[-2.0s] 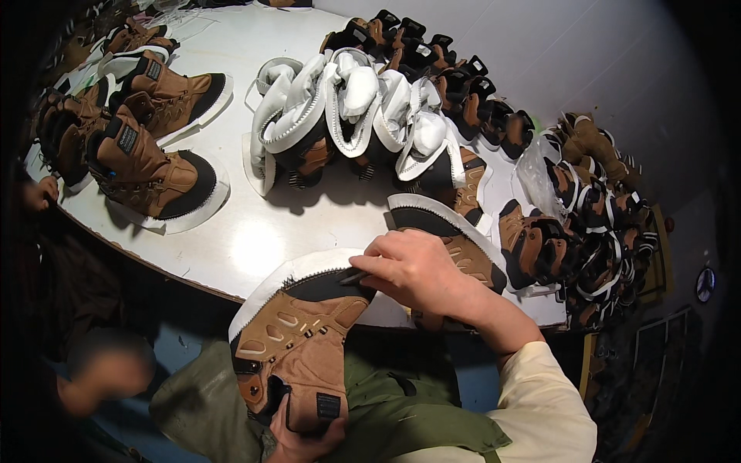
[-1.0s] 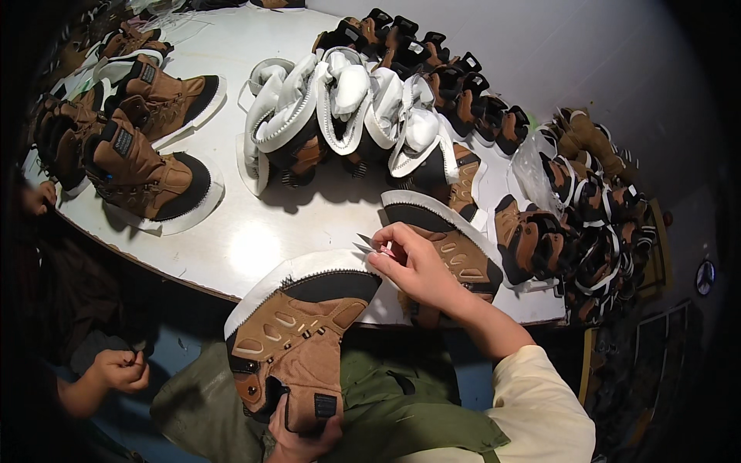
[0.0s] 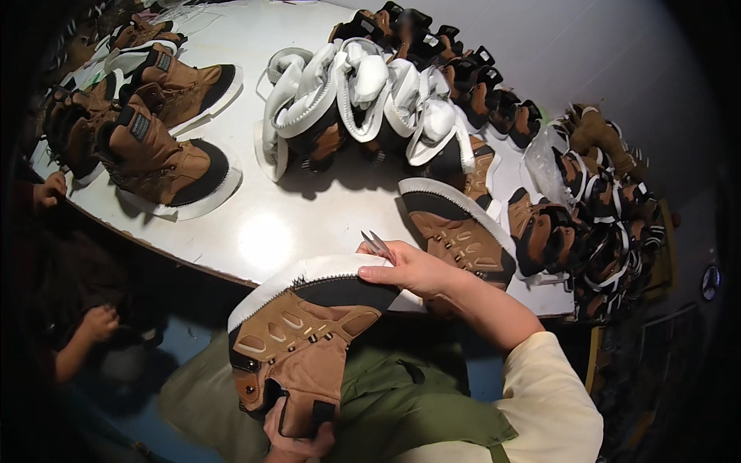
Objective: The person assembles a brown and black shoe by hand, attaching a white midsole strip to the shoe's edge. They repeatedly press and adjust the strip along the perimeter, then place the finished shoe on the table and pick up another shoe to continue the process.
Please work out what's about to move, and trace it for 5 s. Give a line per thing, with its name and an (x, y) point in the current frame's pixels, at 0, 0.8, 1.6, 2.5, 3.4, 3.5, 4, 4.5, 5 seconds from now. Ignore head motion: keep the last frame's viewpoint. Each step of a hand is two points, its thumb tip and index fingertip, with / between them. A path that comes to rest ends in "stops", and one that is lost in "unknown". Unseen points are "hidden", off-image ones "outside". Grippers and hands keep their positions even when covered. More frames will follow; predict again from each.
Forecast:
brown and black shoe upper with white edge strip: (299, 340) (201, 386) (198, 396) (130, 371) stops
brown and black shoe upper with white edge strip: (460, 237) (460, 237) (460, 237) (473, 258) (538, 270) (549, 274) (509, 289) (523, 299) (521, 302)
small metal thread snips: (380, 247) (263, 291) (244, 301) (481, 219) (503, 262) (519, 256) (519, 249) (525, 255) (531, 262)
left hand: (318, 423)/(279, 394) (239, 459)/(202, 437) (231, 454)/(197, 441) (389, 339)/(373, 305) (509, 340)/(527, 332) (519, 341)/(535, 333) (491, 275)/(470, 229) (500, 279)/(475, 241) (490, 276)/(474, 245)
right hand: (359, 273)/(359, 274) (247, 325)/(242, 321) (229, 330)/(230, 331) (470, 224)/(476, 219) (497, 259)/(486, 262) (512, 253)/(500, 254) (505, 255)/(496, 235) (506, 263)/(498, 247) (509, 271)/(503, 258)

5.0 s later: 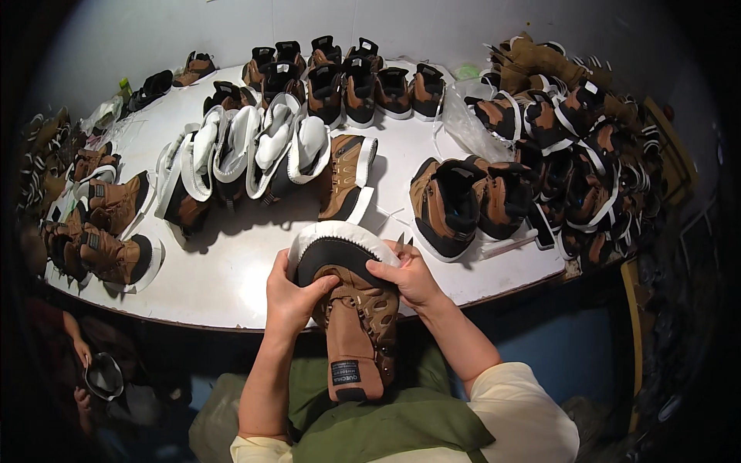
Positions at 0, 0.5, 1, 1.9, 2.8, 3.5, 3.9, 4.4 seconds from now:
brown and black shoe upper with white edge strip: (351, 303) (358, 304) (360, 309) (341, 321) (330, 318) (334, 312) stops
small metal thread snips: (404, 245) (414, 246) (412, 249) (389, 262) (375, 261) (397, 291) stops
left hand: (338, 278)/(314, 252) (312, 294)/(316, 259) (305, 288)/(315, 273) (283, 276)/(296, 278) (292, 271)/(304, 265) (277, 265)/(291, 265) (274, 262)/(287, 260) (275, 259)/(288, 257)
right hand: (369, 265)/(361, 253) (383, 264)/(377, 246) (386, 267)/(376, 248) (361, 273)/(350, 268) (351, 270)/(356, 283) (371, 294)/(362, 300) (380, 301)/(367, 304) (379, 300)/(366, 301)

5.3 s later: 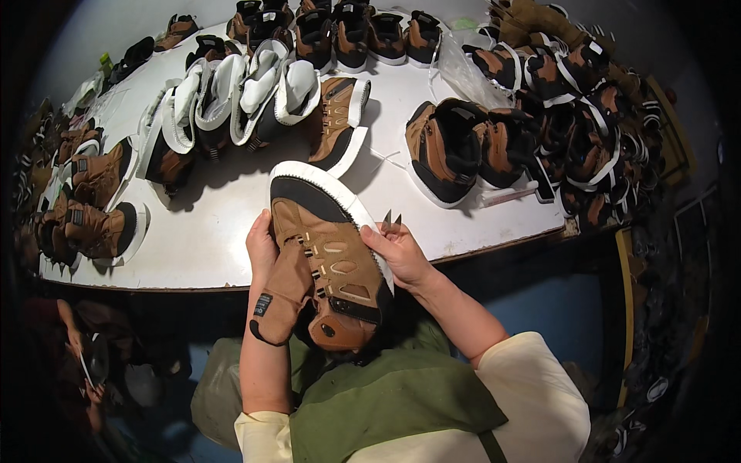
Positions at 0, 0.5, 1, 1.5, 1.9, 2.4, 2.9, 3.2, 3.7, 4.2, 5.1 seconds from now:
brown and black shoe upper with white edge strip: (325, 260) (326, 260) (330, 259) (346, 250) (352, 247) (379, 227) (379, 233) (381, 236) (379, 237) (375, 233) (381, 218)
small metal thread snips: (391, 223) (388, 219) (395, 216) (422, 222) (428, 223) (430, 206) hidden hidden hidden hidden hidden
left hand: (267, 211)/(284, 206) (271, 211)/(289, 203) (278, 212)/(291, 203) (270, 206)/(284, 204) (276, 204)/(290, 204) (337, 225)/(348, 212) (327, 220)/(353, 214) (323, 220)/(350, 214) (315, 225)/(346, 217) (312, 223)/(343, 214) (367, 260)/(361, 227)
right hand: (364, 230)/(349, 233) (363, 226)/(350, 230) (368, 222)/(356, 227) (397, 224)/(387, 229) (407, 222)/(397, 227) (399, 203)/(387, 208) (391, 215)/(369, 216) (399, 231)/(373, 230) (396, 231)/(370, 226) (403, 237)/(376, 227) (397, 228)/(375, 223)

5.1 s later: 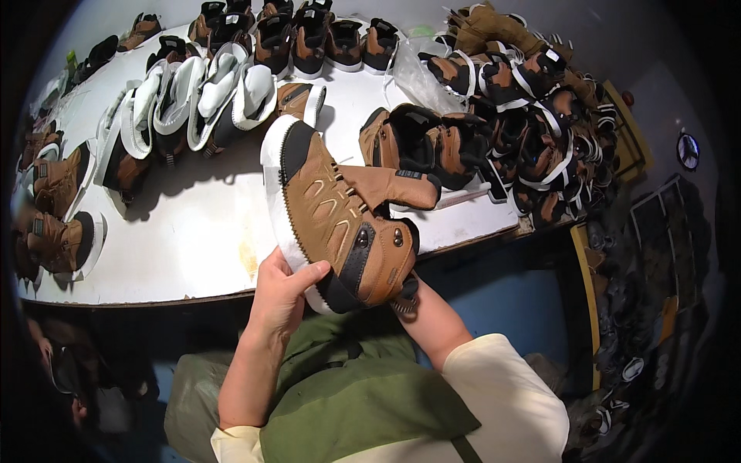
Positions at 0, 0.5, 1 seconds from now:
left hand: (327, 264)/(318, 231) (312, 254)/(301, 227) (314, 255)/(288, 229)
right hand: (353, 232)/(331, 228) (375, 208)/(363, 212) (363, 263)/(384, 227)

